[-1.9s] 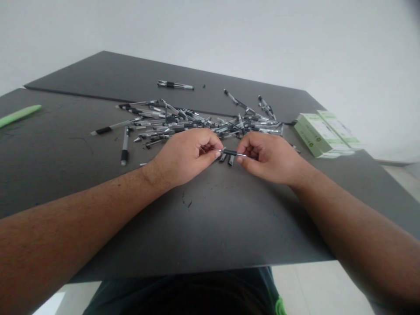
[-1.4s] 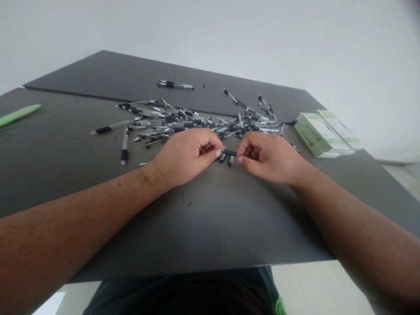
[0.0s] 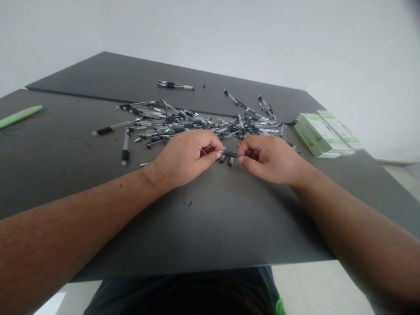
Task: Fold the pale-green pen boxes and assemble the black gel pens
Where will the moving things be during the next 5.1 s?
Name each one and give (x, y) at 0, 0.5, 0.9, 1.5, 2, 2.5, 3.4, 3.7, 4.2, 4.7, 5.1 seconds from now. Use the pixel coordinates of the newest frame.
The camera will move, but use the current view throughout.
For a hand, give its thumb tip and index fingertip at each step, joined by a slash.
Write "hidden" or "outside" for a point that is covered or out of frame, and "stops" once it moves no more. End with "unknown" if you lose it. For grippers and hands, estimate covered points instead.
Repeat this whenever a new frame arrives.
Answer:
black gel pen: (236, 155) (236, 154) (236, 154) (236, 154) (237, 154) (240, 157) (245, 149) (237, 154) (238, 153) (247, 140) (247, 141)
left hand: (216, 153)/(220, 153) (216, 151)/(220, 149) (216, 152)/(219, 152) (215, 151)/(218, 152) (217, 152)/(219, 152) (208, 145)/(215, 137) (210, 146)/(216, 142) (219, 159)/(226, 153) (217, 156)/(222, 153) (210, 142)/(213, 137) (210, 140)/(213, 136)
right hand: (239, 161)/(240, 160) (241, 159)/(241, 160) (239, 158)/(239, 160) (239, 160)/(239, 159) (238, 160)/(239, 160) (238, 160)/(231, 160) (242, 154)/(240, 153) (234, 159)/(233, 157) (231, 159)/(234, 156) (243, 142)/(243, 145) (246, 143)/(244, 145)

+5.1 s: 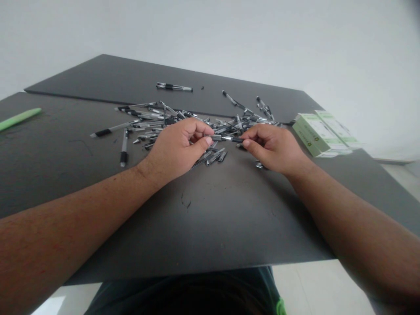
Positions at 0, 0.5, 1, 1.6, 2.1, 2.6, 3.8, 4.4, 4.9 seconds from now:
black gel pen: (245, 141) (240, 144) (239, 145) (239, 144) (239, 145) (239, 147) (209, 97) (171, 92) (173, 91)
clear pen cap with black clip: (215, 138) (220, 143) (221, 143) (220, 142) (221, 143) (221, 145) (200, 97) hidden hidden
left hand: (209, 141)/(211, 136) (214, 147)/(216, 142) (214, 145)/(217, 142) (214, 145)/(216, 144) (213, 146)/(214, 148) (213, 150)/(214, 151) (215, 150)/(216, 157) (216, 151)/(211, 160) (216, 153)/(215, 160)
right hand: (244, 143)/(242, 145) (242, 147)/(238, 148) (242, 147)/(238, 148) (243, 146)/(238, 147) (242, 148)/(237, 148) (242, 149)/(237, 149) (221, 101)/(214, 101) (182, 95)/(179, 95) (218, 85)/(216, 84)

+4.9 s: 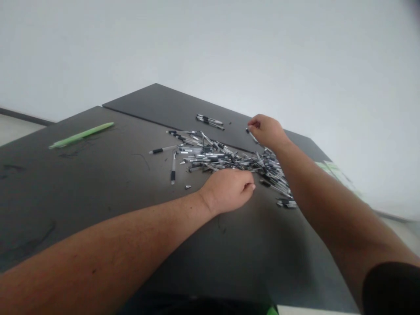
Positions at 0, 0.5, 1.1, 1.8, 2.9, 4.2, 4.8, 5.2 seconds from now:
clear pen barrel with black grip: (253, 136) (253, 136) (249, 135) (274, 136) hidden (295, 159) (278, 190) (278, 185)
thin black ink refill: hidden hidden hidden (259, 142) hidden (280, 155) (265, 187) (263, 180)
left hand: (251, 185)/(247, 191) (250, 186)/(246, 191) (251, 187)/(247, 192) (251, 188)/(247, 193) (250, 188)/(248, 193) (253, 181)/(254, 180) (262, 181)/(259, 182) (257, 166)/(251, 169)
right hand: (250, 127)/(247, 125) (261, 137)/(259, 135) (248, 137)/(250, 137) (270, 145)/(268, 145) unknown

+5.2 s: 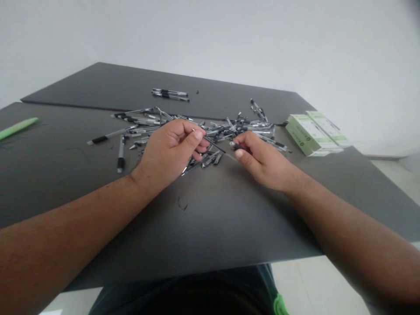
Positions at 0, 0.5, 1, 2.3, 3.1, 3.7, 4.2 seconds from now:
thin black ink refill: (217, 146) (206, 129) (206, 129) (207, 131) (207, 131) (207, 131) (217, 147)
left hand: (206, 131)/(204, 137) (185, 111)/(183, 120) (187, 111)/(182, 120) (188, 111)/(184, 121) (189, 111)/(184, 121) (187, 115)/(185, 122) (206, 146)/(209, 148)
right hand: (233, 153)/(235, 152) (240, 145)/(235, 149) (239, 147)/(236, 151) (239, 149)/(234, 152) (239, 149)/(234, 152) (238, 149)/(233, 152) (236, 156)/(234, 154)

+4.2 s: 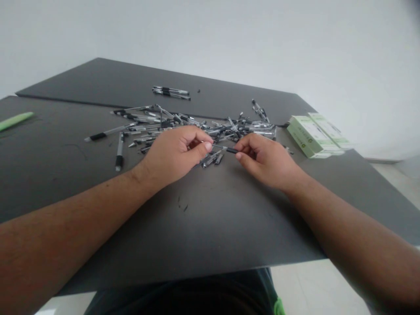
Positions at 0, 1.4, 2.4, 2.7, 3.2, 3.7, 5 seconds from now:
clear pen barrel with black grip: (236, 152) (231, 160) (237, 150) (237, 150) (236, 151) (236, 152) (232, 159)
thin black ink refill: (219, 146) (218, 158) (223, 143) (222, 143) (221, 146) (220, 148) hidden
silver cone pen tip: hidden hidden hidden hidden hidden (212, 147) (217, 159)
left hand: (208, 146)/(210, 147) (211, 159)/(213, 158) (203, 165)/(208, 167) (205, 166)/(208, 169) (209, 167)/(209, 170) (207, 151)/(208, 150) (213, 159)/(214, 158)
right hand: (238, 156)/(236, 154) (233, 163)/(231, 162) (239, 155)/(238, 152) (239, 155)/(237, 153) (238, 156)/(236, 155) (239, 156)/(237, 154) (233, 163)/(230, 162)

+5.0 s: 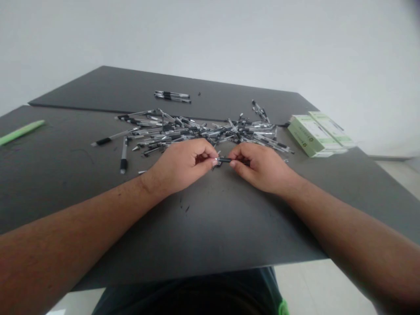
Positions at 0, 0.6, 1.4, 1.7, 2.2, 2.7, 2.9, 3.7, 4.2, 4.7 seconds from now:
right hand: (233, 164)/(230, 163) (234, 163)/(232, 162) (234, 166)/(235, 162) (232, 163)/(232, 165) (232, 164)/(232, 165) (233, 166)/(233, 164) (233, 165)/(234, 165) (229, 168)/(225, 163) (225, 171)/(222, 169) (227, 171)/(225, 168)

